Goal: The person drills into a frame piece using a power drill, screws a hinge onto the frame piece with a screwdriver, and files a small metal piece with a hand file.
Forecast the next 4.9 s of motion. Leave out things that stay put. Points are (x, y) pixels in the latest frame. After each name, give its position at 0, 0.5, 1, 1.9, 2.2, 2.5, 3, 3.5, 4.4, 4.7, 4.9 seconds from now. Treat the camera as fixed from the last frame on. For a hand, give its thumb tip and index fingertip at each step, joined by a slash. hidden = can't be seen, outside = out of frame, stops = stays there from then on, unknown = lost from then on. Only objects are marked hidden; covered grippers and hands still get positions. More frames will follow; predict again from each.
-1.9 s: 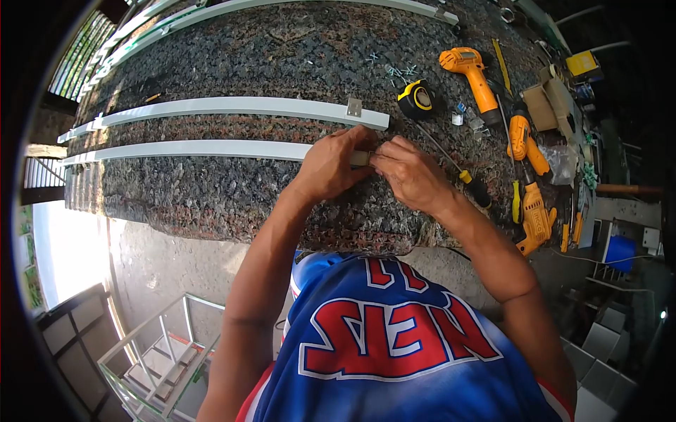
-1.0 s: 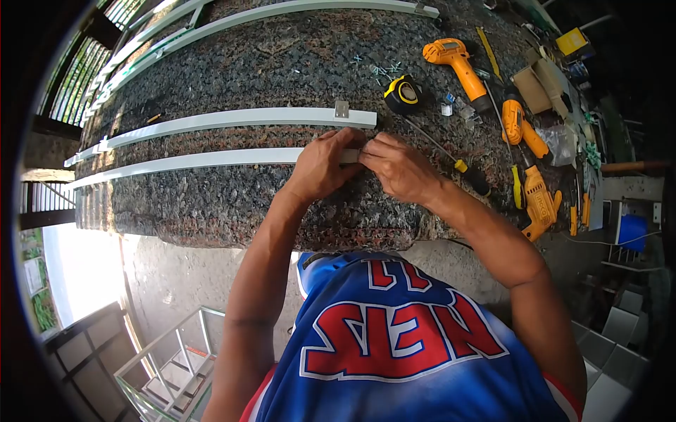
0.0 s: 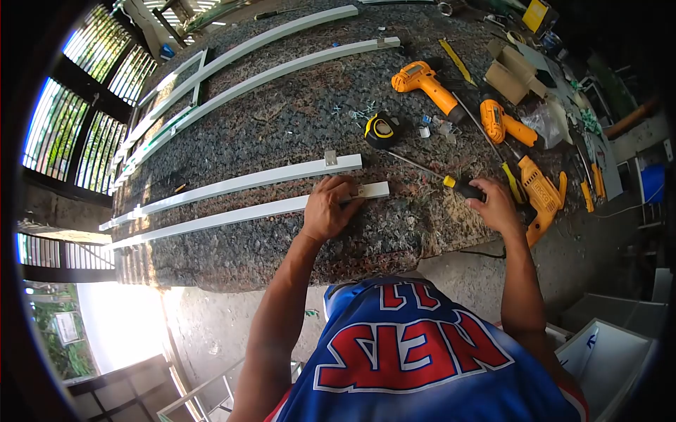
yellow and black screwdriver: (448, 181) (471, 132) (353, 137) (346, 144) (326, 167) (329, 161) (333, 161) (325, 159) (398, 105) (465, 165) (455, 171)
left hand: (359, 201)/(354, 194) (355, 200)/(354, 191) (353, 200)/(354, 191) (355, 197)/(344, 172) (355, 198)/(345, 173) (354, 197)/(345, 174) (354, 198)/(345, 174) (355, 200)/(346, 178) (353, 199)/(348, 175) (357, 199)/(352, 177) (359, 199)/(353, 178)
right hand: (467, 200)/(474, 182) (507, 128)/(516, 102) (356, 113)/(363, 75) (355, 126)/(363, 87) (344, 178)/(332, 136) (336, 176)/(325, 127) (346, 166)/(336, 124) (339, 164)/(316, 128) (441, 94)/(450, 60) (488, 183)/(492, 169) (470, 196)/(476, 181)

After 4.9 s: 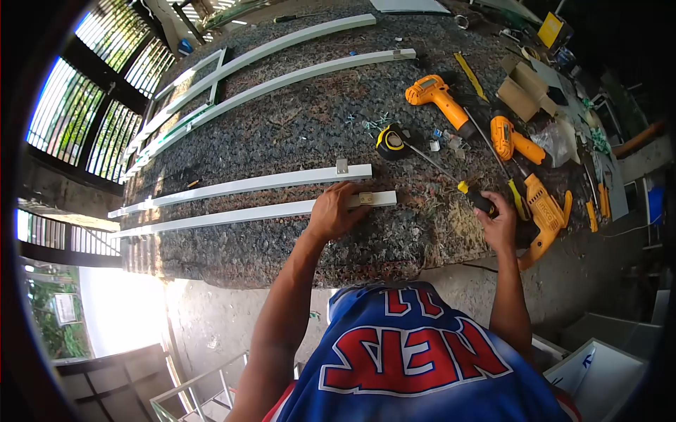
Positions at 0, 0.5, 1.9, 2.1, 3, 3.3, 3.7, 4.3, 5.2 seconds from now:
yellow and black screwdriver: (462, 186) (457, 189) (463, 189) (461, 188) (458, 189) (458, 189) (458, 190) (458, 190) (481, 170)
long white frame piece: (248, 214) (247, 218) (242, 216) (242, 216) (270, 210) (275, 208) (271, 208) (268, 210) (261, 213)
left hand: (367, 208)/(363, 188) (369, 205)/(362, 191) (316, 234)/(314, 218) (319, 235)/(317, 225) (366, 208)/(363, 184) (363, 208)/(360, 184) (366, 207)/(362, 183) (357, 206)/(352, 183) (364, 206)/(361, 200)
right hand: (475, 210)/(482, 196) (467, 207)/(476, 194) (463, 207)/(473, 190) (462, 207)/(473, 191) (463, 211)/(470, 192) (463, 210)/(471, 191) (463, 210)/(470, 191) (463, 211)/(470, 191) (494, 191)/(498, 167)

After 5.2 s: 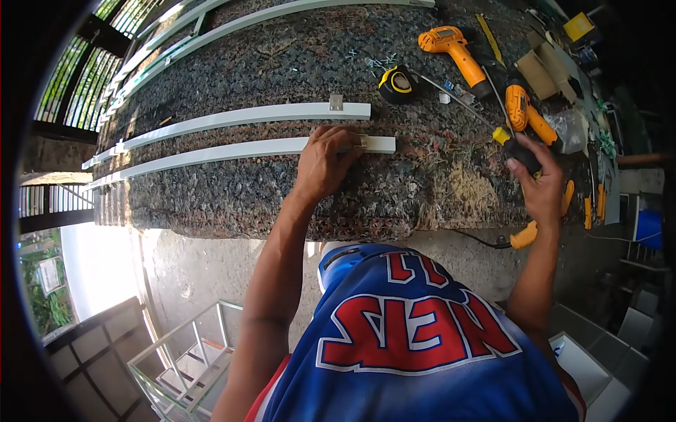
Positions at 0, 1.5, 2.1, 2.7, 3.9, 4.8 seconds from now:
yellow and black screwdriver: (500, 134) hidden (364, 114) (367, 118) (369, 114) (372, 109)
right hand: (511, 160)/(519, 136) (383, 138)/(374, 130) (381, 106)/(369, 99) (388, 121)/(351, 94) (385, 121)/(351, 83) (379, 108)/(371, 74)

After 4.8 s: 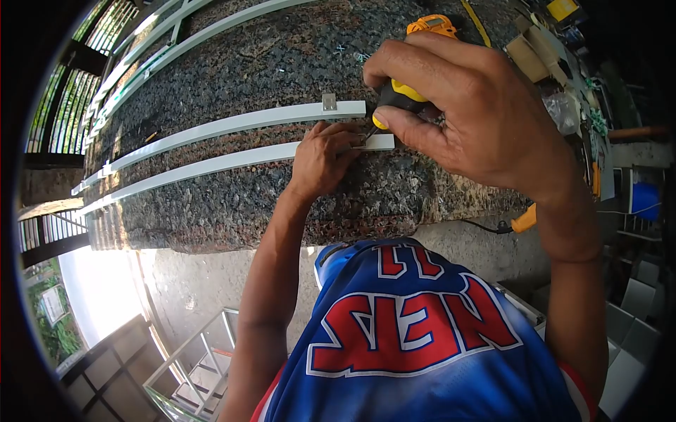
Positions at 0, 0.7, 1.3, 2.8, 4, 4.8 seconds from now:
yellow and black screwdriver: (383, 117) (387, 103) (388, 109) (384, 119) (403, 132) (378, 148)
long white frame piece: (226, 160) (228, 161) (229, 161) (228, 161) (213, 169) (214, 167)
right hand: (391, 115)/(382, 79) (379, 115)/(374, 78) (383, 122)/(377, 92) (388, 131)/(381, 104) (401, 118)/(425, 96) (392, 155)/(373, 134)

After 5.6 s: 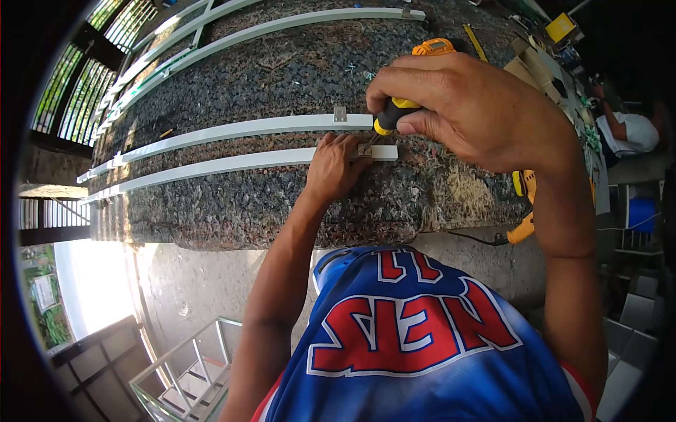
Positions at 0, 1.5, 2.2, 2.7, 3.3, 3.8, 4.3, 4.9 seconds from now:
yellow and black screwdriver: (384, 124) (380, 118) (483, 164) (482, 172) (486, 178) stops
long white frame piece: (232, 162) (235, 162) (216, 169) (184, 178) (221, 166) (272, 190) (285, 210) (309, 207)
small metal hinge: (364, 151) (366, 151) (366, 153) (366, 153) (369, 153) (486, 202) (482, 218) (499, 208)
left hand: (369, 161)/(359, 140) (369, 161)/(360, 139) (368, 163)/(363, 140) (350, 147)/(340, 125) (214, 224)/(202, 214) (215, 209)/(204, 192) (205, 221)/(207, 201) (230, 221)/(230, 204)
right hand: (402, 124)/(384, 102) (372, 106)/(381, 81) (501, 189)/(502, 175) (484, 187)/(493, 169) (277, 169)/(272, 147) (406, 208)/(404, 189) (403, 228)/(401, 209) (430, 219)/(437, 200)

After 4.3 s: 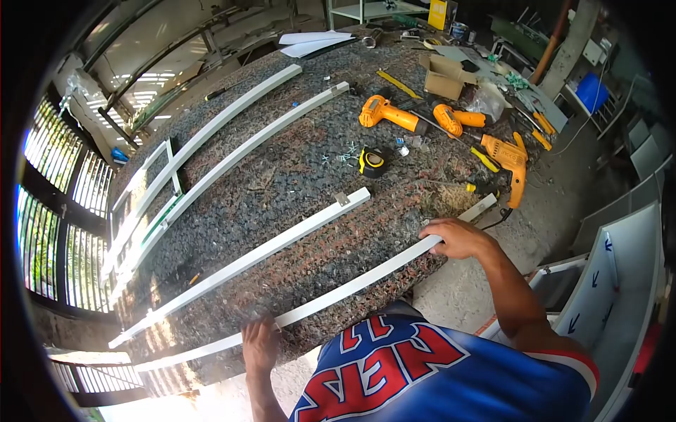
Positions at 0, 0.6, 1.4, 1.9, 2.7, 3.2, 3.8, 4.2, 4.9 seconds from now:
long white frame piece: (338, 294) (354, 283) (338, 276) stops
small metal hinge: (482, 206) (488, 191) (488, 177) stops
flat metal hand file: (438, 128) (438, 128) (438, 128) (438, 128) (438, 128) (441, 112) (315, 311) (258, 397) (222, 391)
small silver metal piece: hidden hidden hidden (406, 147) (418, 226) (341, 262) (271, 323) (234, 407) (229, 414)
left hand: (275, 335)/(270, 318) (298, 325)/(294, 310) (307, 306)/(298, 291) (341, 269)/(329, 255) (429, 219)/(426, 216) (327, 267)/(336, 268) (273, 327)/(277, 320) (238, 411)/(246, 403) (233, 421)/(241, 414)
right hand: (435, 251)/(425, 240) (448, 233)/(444, 217) (454, 209)/(445, 191) (404, 148)/(406, 144) (451, 175)/(446, 164) (463, 130)/(457, 120) (382, 324)/(352, 312) (316, 405)/(282, 402) (273, 414)/(243, 403)

